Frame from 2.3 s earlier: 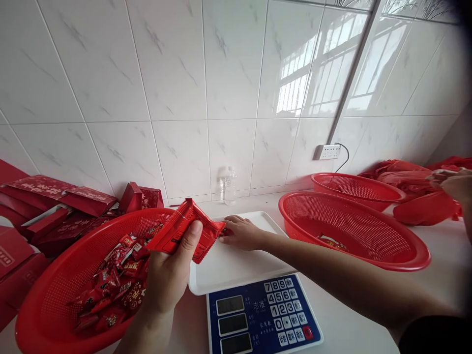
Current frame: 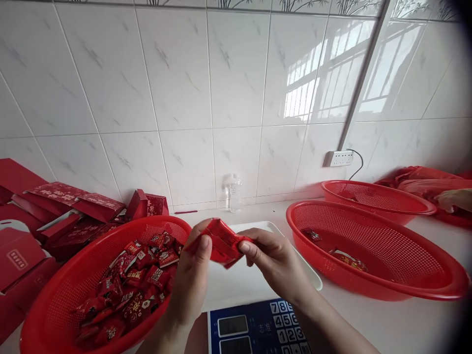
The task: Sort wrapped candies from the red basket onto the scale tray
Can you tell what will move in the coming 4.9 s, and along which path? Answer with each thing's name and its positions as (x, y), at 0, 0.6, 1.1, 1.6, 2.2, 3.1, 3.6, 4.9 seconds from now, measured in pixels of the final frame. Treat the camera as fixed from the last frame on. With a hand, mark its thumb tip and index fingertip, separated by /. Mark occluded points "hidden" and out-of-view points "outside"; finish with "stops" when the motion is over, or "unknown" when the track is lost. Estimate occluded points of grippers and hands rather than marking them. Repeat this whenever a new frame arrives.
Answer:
large red snack packet with yellow lettering: (221, 243) (233, 230) (247, 246) (249, 251) (257, 258) stops
red candy with gold label: hidden hidden hidden hidden hidden hidden (122, 262) (225, 248)
left hand: (204, 230)/(218, 225) (225, 232)/(206, 208) (234, 240)/(229, 227) (214, 228)/(203, 210) (148, 283)/(149, 273) (147, 284)/(147, 276) (138, 251)/(138, 249) (231, 251)/(227, 229)
right hand: (237, 240)/(230, 245) (253, 239)/(245, 209) (247, 232)/(238, 221) (249, 251)/(237, 246) (259, 248)/(245, 232) (258, 251)/(243, 231) (259, 251)/(244, 232) (265, 220)/(258, 197)

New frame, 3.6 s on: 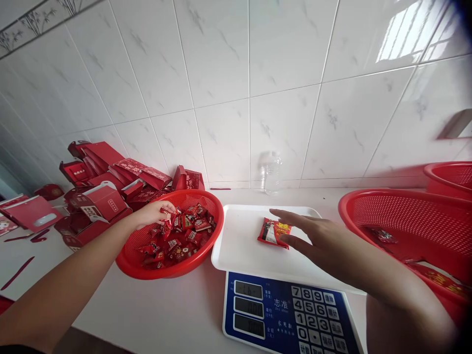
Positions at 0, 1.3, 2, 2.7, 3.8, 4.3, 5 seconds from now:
red candy with gold label: (167, 218) (248, 223) (253, 247) stops
dark red wrapped candy: hidden (301, 199) (251, 222) hidden hidden hidden hidden
left hand: (177, 212)/(177, 211) (252, 226)/(252, 206) (246, 224)/(248, 221) (181, 241)/(183, 233) (167, 238)/(168, 228) (176, 264)/(191, 244) (192, 258)/(192, 253)
right hand: (284, 233)/(270, 212) (296, 201)/(292, 175) (250, 229)/(247, 213) (253, 229)/(245, 209) (256, 230)/(245, 215) (255, 232)/(244, 218) (257, 231)/(244, 219)

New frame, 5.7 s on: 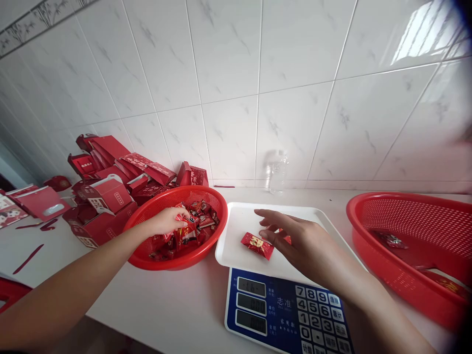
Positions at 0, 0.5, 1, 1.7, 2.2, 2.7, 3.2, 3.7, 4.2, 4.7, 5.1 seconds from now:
small orange-red candy: hidden (211, 213) (255, 209) (255, 221) stops
red candy with black character: (181, 219) (204, 231) (247, 232) (258, 234) stops
left hand: (191, 222)/(190, 220) (221, 211)/(222, 212) (259, 208)/(259, 204) (256, 213)/(254, 212) (191, 258)/(202, 235) (206, 250)/(206, 248) (186, 262)/(186, 255) (187, 268)/(186, 267) (211, 237)/(213, 233) unknown
right hand: (267, 228)/(254, 214) (269, 226)/(257, 212) (278, 222)/(267, 208) (277, 222)/(265, 209) (277, 221)/(267, 208) (275, 223)/(265, 210) (274, 223)/(264, 212) (274, 225)/(261, 214) stops

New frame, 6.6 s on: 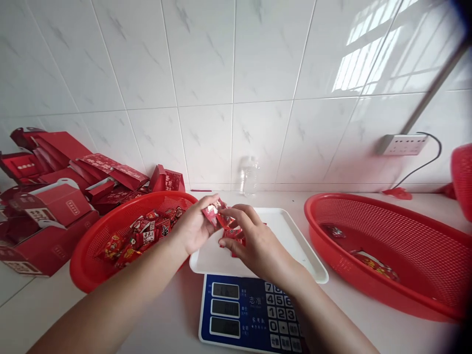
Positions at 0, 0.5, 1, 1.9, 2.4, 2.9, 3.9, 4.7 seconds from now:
dark red candy with white pattern: (214, 210) (235, 208) (225, 201) (242, 217) (256, 217) (252, 220) (259, 226) (259, 226)
small dark red candy: hidden (244, 206) (258, 203) (269, 229) (277, 249) stops
long red candy with white lettering: hidden hidden (225, 222) (232, 244) (228, 236) (227, 254) (234, 237) (236, 238)
left hand: (224, 195)/(224, 203) (236, 204)/(230, 194) (229, 208)/(224, 190) (241, 222)/(234, 189) (235, 220)/(237, 192) (230, 246)/(237, 222) (236, 237)/(237, 217) (247, 241)/(245, 212)
right hand: (226, 235)/(220, 213) (250, 210)/(241, 208) (261, 206)/(255, 210) (248, 207)/(253, 221) (264, 208)/(263, 217) (264, 213)/(255, 214) (264, 223)/(263, 218) (259, 226)/(253, 214)

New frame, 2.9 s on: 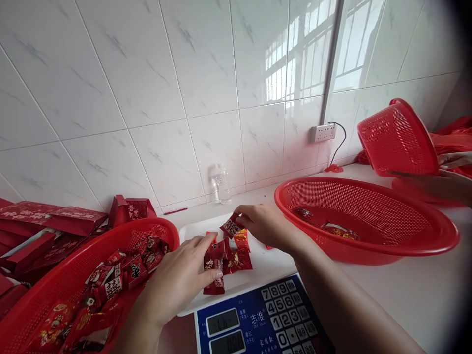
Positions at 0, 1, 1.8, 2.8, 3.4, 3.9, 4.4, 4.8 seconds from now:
red candy with black character: (218, 250) (218, 250) (218, 250) (227, 223) (231, 216) (229, 219) (224, 237) (223, 237)
long red candy with white lettering: (214, 276) (218, 253) (220, 253) (218, 256) (214, 269) (219, 249) hidden hidden
left hand: (216, 265)/(217, 235) (219, 252)/(217, 229) (232, 252)/(223, 222) (215, 240)/(220, 210) (212, 266)/(216, 268) (217, 244)/(217, 259) (221, 228)/(222, 230) (222, 232)/(224, 219)
right hand: (240, 217)/(233, 221) (244, 227)/(242, 222) (240, 231)/(231, 221) (238, 210)/(230, 212) (241, 203)/(236, 208) (238, 205)/(235, 211) (229, 212)/(231, 216) (228, 211)/(228, 216)

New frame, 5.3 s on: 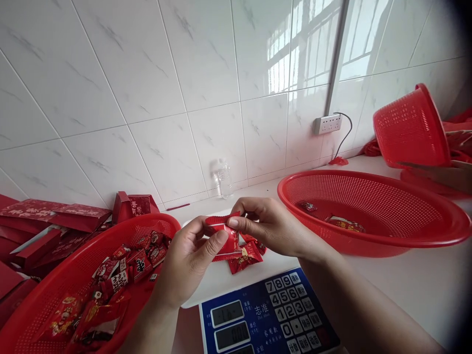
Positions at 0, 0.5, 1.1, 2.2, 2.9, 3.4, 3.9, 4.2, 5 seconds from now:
red candy with black character: (223, 237) (221, 236) (224, 224) (226, 225) (221, 212) (221, 220) (224, 216) (223, 220) (221, 225)
left hand: (228, 227)/(231, 229) (225, 228)/(229, 223) (229, 227)/(232, 218) (232, 229)/(226, 249) (215, 216)/(203, 204) (222, 221)/(218, 211) (221, 221)/(223, 212) (218, 222)/(223, 213) (219, 223)/(220, 216)
right hand: (222, 225)/(234, 229) (222, 234)/(229, 230) (223, 221)/(233, 222) (224, 218)/(233, 221) (233, 218)/(224, 178) (223, 217)/(223, 219) (221, 223)/(233, 227) (220, 228)/(232, 229) (218, 226)/(225, 227)

